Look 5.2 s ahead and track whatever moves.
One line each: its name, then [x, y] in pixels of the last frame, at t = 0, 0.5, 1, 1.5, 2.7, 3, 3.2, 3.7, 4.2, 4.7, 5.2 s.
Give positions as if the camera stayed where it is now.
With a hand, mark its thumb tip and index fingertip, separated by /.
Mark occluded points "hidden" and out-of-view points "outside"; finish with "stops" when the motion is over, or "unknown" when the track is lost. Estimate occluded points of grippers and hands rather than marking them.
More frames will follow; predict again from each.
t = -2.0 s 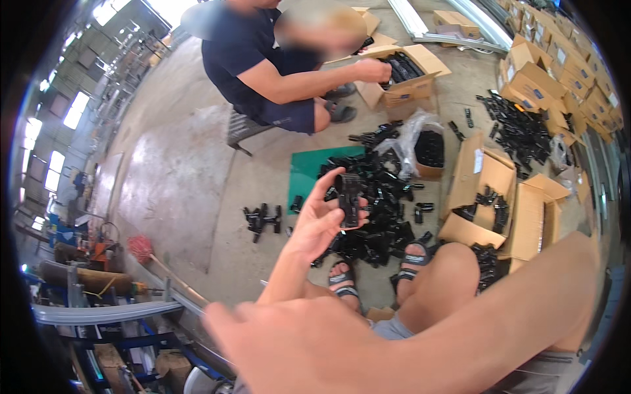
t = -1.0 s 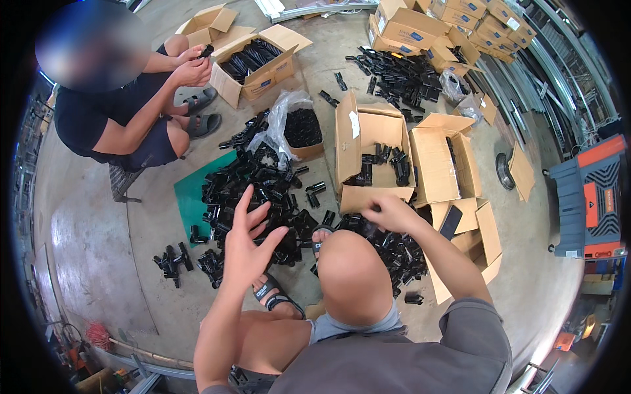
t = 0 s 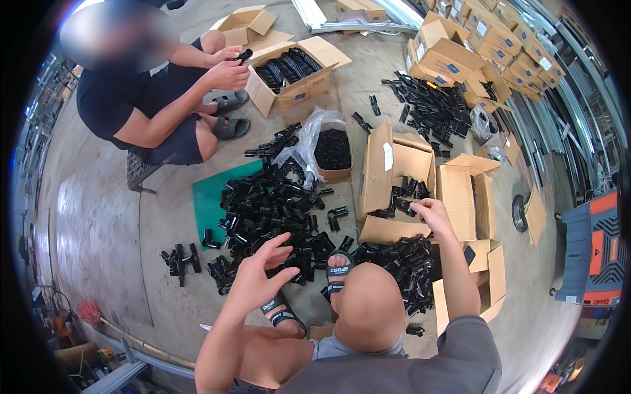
black metal pipe joint: [405, 207] [296, 236] [248, 227] [244, 225] [260, 239] [262, 243] [265, 246] [256, 242] [255, 245] stops
left hand: [297, 272]/[287, 234] [309, 255]/[307, 235] [261, 235]/[255, 220] [260, 233]/[253, 211] [276, 268]/[247, 215] [277, 271]/[249, 217] [280, 272]/[255, 221] [272, 267]/[247, 218] [269, 271]/[246, 217] [268, 274]/[250, 219] [269, 271]/[250, 224]
right hand: [412, 207]/[413, 209] [286, 222]/[298, 231] [250, 235]/[249, 217] [278, 191]/[279, 198] [263, 255]/[255, 215] [267, 258]/[260, 219] [269, 262]/[259, 220] [264, 247]/[253, 212] [259, 247]/[255, 217] [258, 244]/[258, 221] [260, 247]/[258, 224]

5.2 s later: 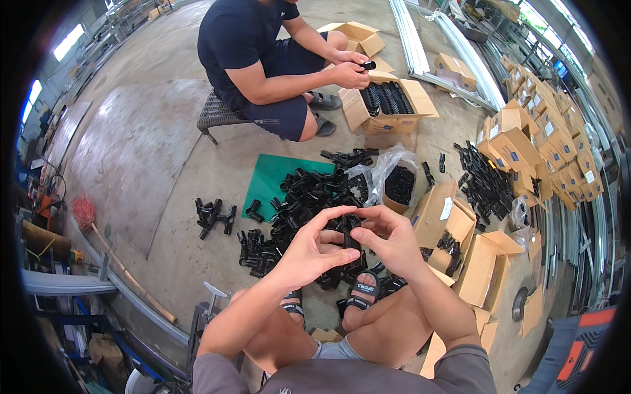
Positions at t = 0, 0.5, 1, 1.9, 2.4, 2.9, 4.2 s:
black metal pipe joint: [349, 230] [318, 211] [300, 201] [316, 218] [328, 235] [325, 237] [309, 213]
left hand: [356, 254]/[352, 209] [322, 218]/[307, 185] [311, 216]/[282, 181] [318, 230]/[325, 196] [324, 249]/[328, 198] [321, 251]/[324, 206] [314, 229]/[303, 215]
right hand: [354, 231]/[355, 213] [412, 178]/[407, 178] [394, 193]/[396, 191] [385, 184]/[386, 178] [330, 237]/[328, 231] [332, 238]/[329, 236] [365, 195]/[364, 195]

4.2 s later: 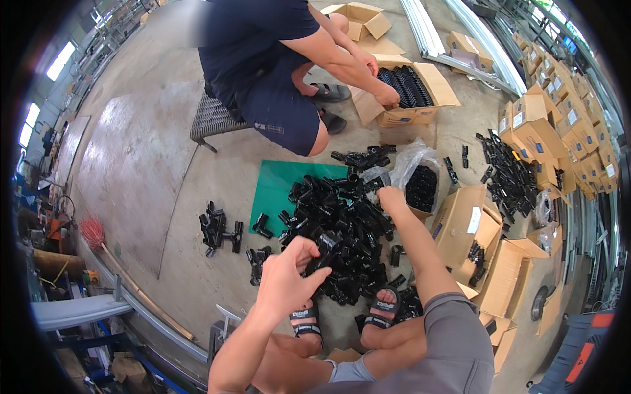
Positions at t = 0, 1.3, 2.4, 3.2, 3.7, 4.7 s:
black metal pipe joint: [322, 251] [327, 228] [342, 269] [342, 265] [347, 268] [353, 270]
left hand: [329, 269]/[315, 255] [333, 253]/[314, 237] [352, 292]/[326, 273] [354, 288]/[328, 268] [353, 292]/[327, 271] [344, 293]/[343, 264]
right hand: [384, 199]/[384, 199] [373, 209]/[374, 200] [370, 279]/[367, 265] [365, 276]/[368, 267] [363, 280]/[369, 270] [407, 244]/[390, 256]

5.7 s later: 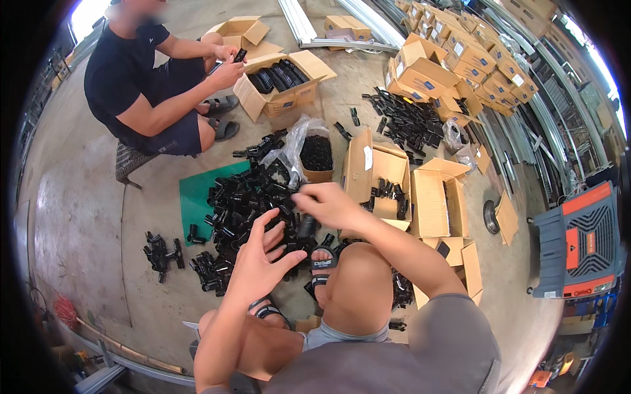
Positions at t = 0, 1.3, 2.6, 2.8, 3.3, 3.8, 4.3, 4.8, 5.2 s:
black metal pipe joint: hidden [395, 201] [207, 220] [230, 221] [241, 221] [250, 216] [252, 221] stops
left hand: [297, 252]/[274, 214] [269, 254]/[266, 228] [211, 223]/[195, 194] [225, 221]/[203, 189] [232, 221]/[210, 192] [261, 245]/[236, 198] [264, 245]/[247, 206] stops
right hand: [298, 200]/[305, 207] [389, 205]/[398, 205] [265, 192]/[261, 194] [241, 208]/[247, 192] [254, 239]/[251, 212] [253, 224]/[258, 204] [252, 228]/[256, 211] [252, 230]/[254, 209] [253, 228]/[251, 205]

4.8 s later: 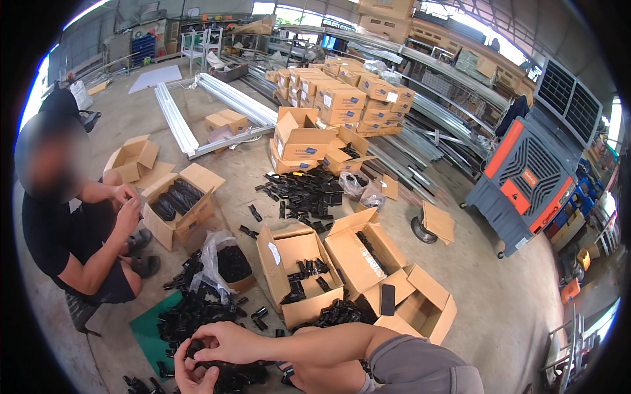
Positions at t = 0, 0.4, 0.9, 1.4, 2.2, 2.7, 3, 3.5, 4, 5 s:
black metal pipe joint: [197, 351] [199, 354] [204, 354] [205, 348] [211, 339] [212, 336] [215, 335] [204, 353] [213, 356] [217, 359]
left hand: [215, 369]/[189, 341] [216, 370]/[189, 341] [217, 371]/[190, 342] [224, 364]/[193, 336] [226, 356]/[198, 325] [228, 356]/[200, 328] [229, 355]/[201, 325] [217, 364]/[190, 338] [227, 368]/[201, 343] [239, 373]/[209, 342]
right hand: [199, 358]/[194, 339] [199, 356]/[191, 336] [199, 352]/[190, 338] [202, 347]/[198, 332] [209, 335]/[201, 323] [212, 333]/[204, 320] [215, 330]/[206, 318] [212, 346]/[195, 329] [219, 358]/[200, 337] [215, 354]/[201, 338]

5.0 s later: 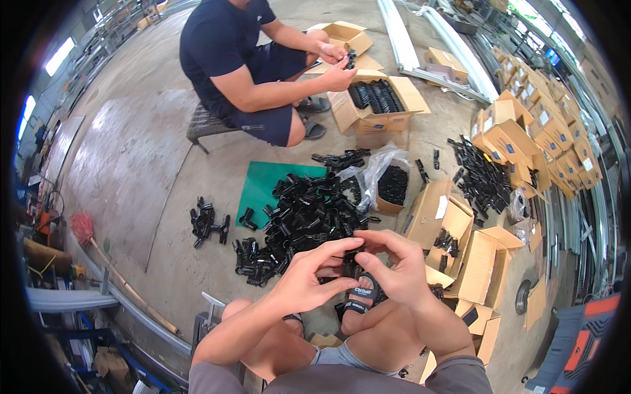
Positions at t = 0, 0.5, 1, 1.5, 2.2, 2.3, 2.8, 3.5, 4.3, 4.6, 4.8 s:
black metal pipe joint: [352, 262] [335, 259] [295, 231] [288, 225] [293, 225] [298, 225] [305, 234] [314, 247] [318, 250] [322, 246] [319, 245]
small black bolt: hidden hidden hidden hidden hidden hidden [379, 209] [363, 212] [322, 236] hidden hidden
left hand: [354, 287]/[358, 242] [340, 276]/[336, 231] [301, 239]/[287, 208] [295, 234]/[281, 206] [297, 238]/[289, 209] [303, 240]/[296, 208] [313, 259]/[324, 227] [309, 260]/[323, 234] [316, 267]/[318, 216] [324, 262]/[323, 208] [323, 264]/[318, 208]
right hand: [357, 258]/[358, 233] [398, 195]/[392, 180] [392, 193]/[392, 192] [387, 201]/[383, 199] [378, 199]/[377, 198] [385, 198]/[386, 196] [385, 212]/[377, 202] [379, 214]/[360, 201] [331, 237]/[332, 228] [324, 245]/[325, 238] [323, 243]/[324, 238]

